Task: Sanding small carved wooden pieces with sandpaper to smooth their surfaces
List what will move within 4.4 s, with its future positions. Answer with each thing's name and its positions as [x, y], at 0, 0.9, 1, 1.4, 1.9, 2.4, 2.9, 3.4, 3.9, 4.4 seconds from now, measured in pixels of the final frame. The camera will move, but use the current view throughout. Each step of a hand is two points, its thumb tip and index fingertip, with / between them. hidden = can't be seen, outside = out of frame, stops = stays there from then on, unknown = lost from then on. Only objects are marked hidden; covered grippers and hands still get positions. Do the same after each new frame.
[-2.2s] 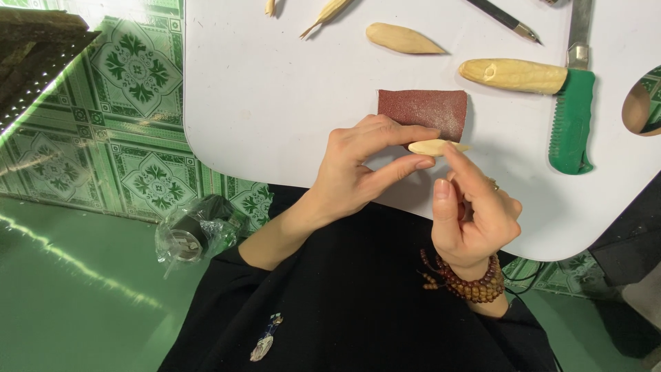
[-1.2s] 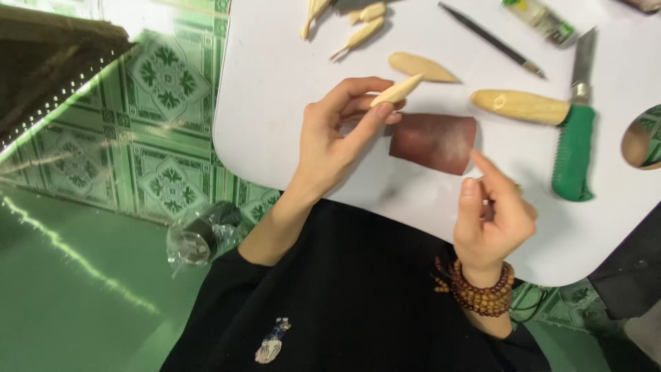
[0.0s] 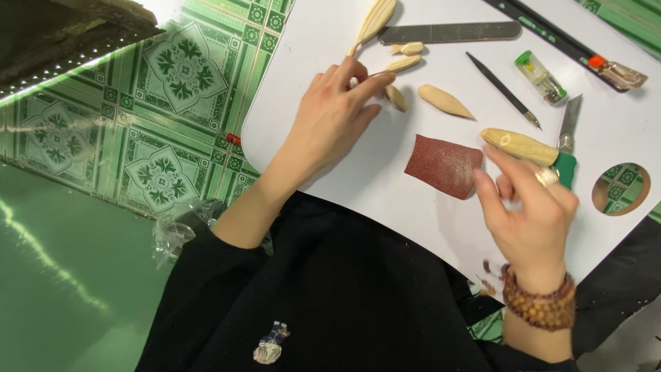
small smooth spindle-shaped wooden piece: [396, 97] [400, 98] [407, 82] [396, 88] [369, 96] [350, 89] [430, 68] [424, 87] [392, 107] [380, 97]
large smooth teardrop-shaped wooden piece: [445, 101] [431, 107] [413, 109] [411, 112] [464, 117] [503, 121] [419, 112] [459, 120] [463, 119] [429, 114]
left hand: [375, 106]/[389, 78] [385, 98]/[390, 86] [381, 86]/[383, 44] [392, 100]/[388, 80] [370, 100]/[362, 93] [349, 96]/[345, 88] [387, 63]/[383, 43] [422, 84]/[406, 84] [390, 110]/[385, 93] [378, 104]/[371, 90]
right hand: [477, 167]/[485, 147] [440, 115]/[452, 82] [473, 103]/[502, 59] [426, 121]/[416, 107] [472, 127]/[482, 110] [498, 129]/[506, 112] [477, 116]/[479, 100] [456, 134]/[467, 120] [463, 133]/[473, 109] [429, 130]/[436, 104]

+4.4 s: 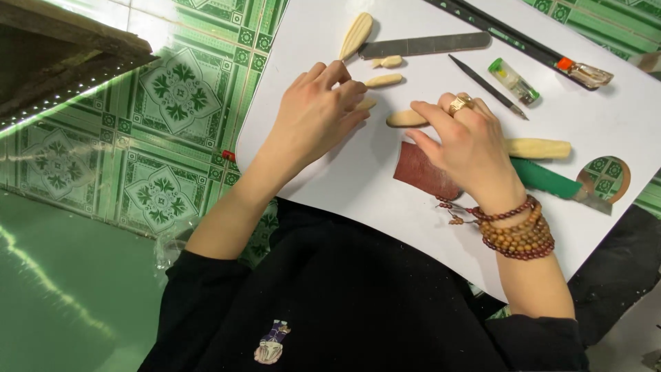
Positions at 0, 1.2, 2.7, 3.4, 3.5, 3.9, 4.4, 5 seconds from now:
small smooth spindle-shaped wooden piece: [364, 105] [348, 116] [418, 73] stops
large smooth teardrop-shaped wooden piece: [411, 119] [462, 115] [396, 123] [421, 92] [439, 97] [462, 109] [442, 125] [434, 117]
grooved carved wooden piece: [355, 37] [355, 37] [355, 37] [350, 37] [332, 40] [319, 95] [348, 118] [356, 121]
left hand: [363, 112]/[356, 99] [349, 128]/[347, 109] [375, 74]/[372, 52] [352, 33]/[344, 28] [337, 42]/[330, 36] [322, 108]/[320, 93] [346, 125]/[341, 103] [359, 128]/[355, 110]
right hand: [413, 134]/[417, 109] [462, 125]/[469, 103] [478, 100]/[485, 85] [420, 103]/[433, 90] [437, 109]/[449, 95] [457, 122]/[467, 97] [439, 134]/[449, 112] [430, 128]/[438, 112]

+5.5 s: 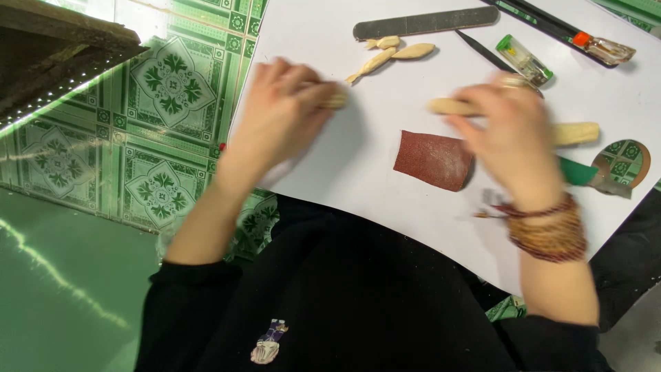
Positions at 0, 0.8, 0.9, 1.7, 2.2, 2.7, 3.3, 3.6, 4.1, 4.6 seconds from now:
large smooth teardrop-shaped wooden piece: [454, 106] [475, 105] [499, 107] [417, 115] [444, 107] [435, 104] [490, 109] [445, 109] [450, 99] [488, 95]
grooved carved wooden piece: [330, 100] [311, 88] [286, 88] [367, 98] [354, 99] [373, 90] [339, 93] [377, 97] [371, 98] [345, 88]
left hand: [338, 110]/[336, 85] [310, 98]/[309, 76] [288, 98]/[285, 72] [366, 106]/[365, 90] [358, 111]/[360, 87] [375, 108]/[368, 84] [343, 98]/[344, 81] [401, 103]/[392, 69] [359, 103]/[369, 76] [342, 92]/[337, 74]
right hand: [447, 122]/[459, 97] [470, 115]/[482, 96] [491, 119]/[508, 99] [421, 125]/[428, 105] [443, 124]/[454, 98] [423, 122]/[450, 98] [481, 120]/[490, 96] [446, 103]/[469, 70] [460, 99]/[452, 77] [487, 104]/[493, 86]

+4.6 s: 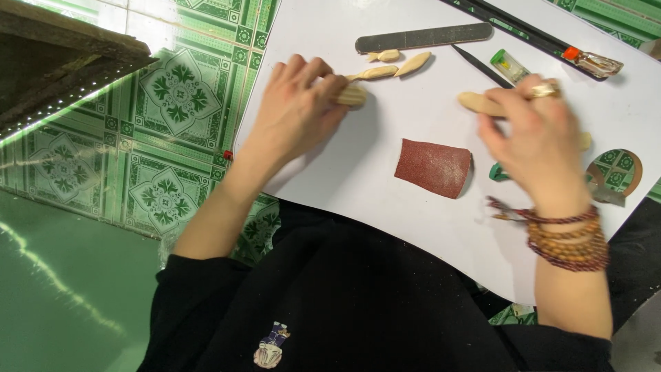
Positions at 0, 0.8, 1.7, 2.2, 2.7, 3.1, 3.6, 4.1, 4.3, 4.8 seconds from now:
large smooth teardrop-shaped wooden piece: [484, 104] [430, 102] [445, 110] [446, 111] [474, 118] [503, 108] [456, 100] [499, 109] [422, 93] [422, 93]
grooved carved wooden piece: [347, 96] [389, 107] [366, 105] [389, 104] [373, 102] [337, 94] [389, 115] [322, 89] [396, 117] [384, 122]
left hand: [345, 100]/[340, 83] [400, 124]/[379, 90] [364, 112]/[356, 94] [398, 116]/[389, 83] [372, 113]/[360, 94] [334, 99]/[334, 80] [389, 130]/[380, 99] [323, 96]/[317, 77] [386, 121]/[387, 80] [375, 123]/[372, 109]
right hand: [484, 113]/[489, 96] [437, 101]/[468, 117] [444, 121]/[451, 103] [435, 122]/[445, 79] [463, 120]/[493, 113] [488, 117]/[498, 99] [451, 116]/[476, 94] [501, 118]/[505, 95] [437, 118]/[440, 83] [458, 121]/[466, 104]

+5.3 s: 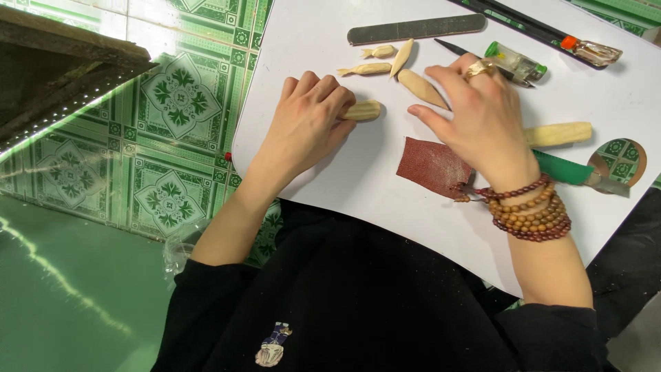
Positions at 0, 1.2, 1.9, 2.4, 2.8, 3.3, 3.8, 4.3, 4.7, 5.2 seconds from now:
large smooth teardrop-shaped wooden piece: [421, 88] [425, 99] [501, 110] [458, 113] [455, 101] [471, 106] [446, 104] [498, 118] [442, 116] [503, 110]
grooved carved wooden piece: [360, 111] [397, 126] [328, 96] [381, 124] [377, 118] [360, 104] [392, 120] [343, 103] [384, 117] [332, 95]
left hand: [350, 117]/[343, 106] [391, 125]/[388, 115] [329, 104]/[323, 85] [377, 120]/[386, 102] [373, 124]/[375, 107] [348, 115]/[349, 95] [399, 115]/[398, 80] [342, 110]/[340, 91] [399, 128]/[399, 95] [332, 104]/[330, 81]
right hand: [420, 107]/[435, 75] [427, 109]/[438, 94] [499, 119]/[502, 98] [482, 112]/[477, 93] [461, 128]/[452, 112] [471, 116]/[475, 98] [434, 120]/[439, 87] [495, 128]/[502, 105] [427, 130]/[437, 99] [501, 118]/[506, 98]

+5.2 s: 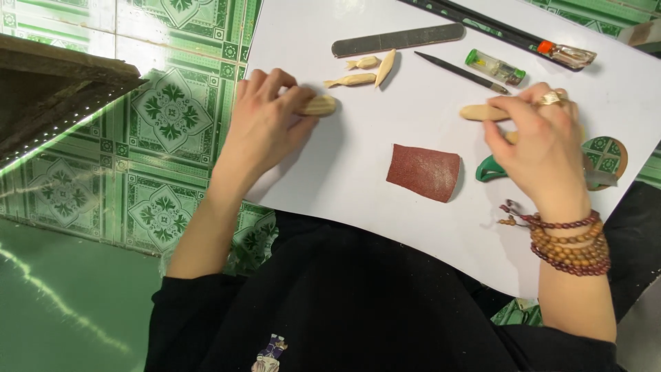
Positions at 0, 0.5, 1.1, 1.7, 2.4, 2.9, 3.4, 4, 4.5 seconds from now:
large smooth teardrop-shaped wooden piece: [485, 113] [430, 116] [456, 112] [462, 102] [493, 116] [428, 118] [445, 126] [462, 128] [476, 119]
grooved carved wooden piece: [317, 105] [370, 129] [345, 110] [344, 110] [274, 98] [354, 117] [345, 114] [277, 103] [265, 102]
left hand: [318, 114]/[315, 92] [368, 124]/[364, 86] [340, 114]/[343, 96] [341, 116]/[335, 101] [277, 112]/[269, 83] [349, 100]/[348, 70] [339, 123]/[335, 106] [275, 113]/[267, 91] [266, 113]/[256, 89]
right hand: [483, 120]/[487, 100] [438, 123]/[452, 89] [454, 121]/[457, 101] [459, 120]/[466, 105] [483, 125]/[493, 106] [446, 102]/[455, 75] [440, 124]/[458, 128] [470, 134]/[478, 117] [478, 126]/[488, 115]

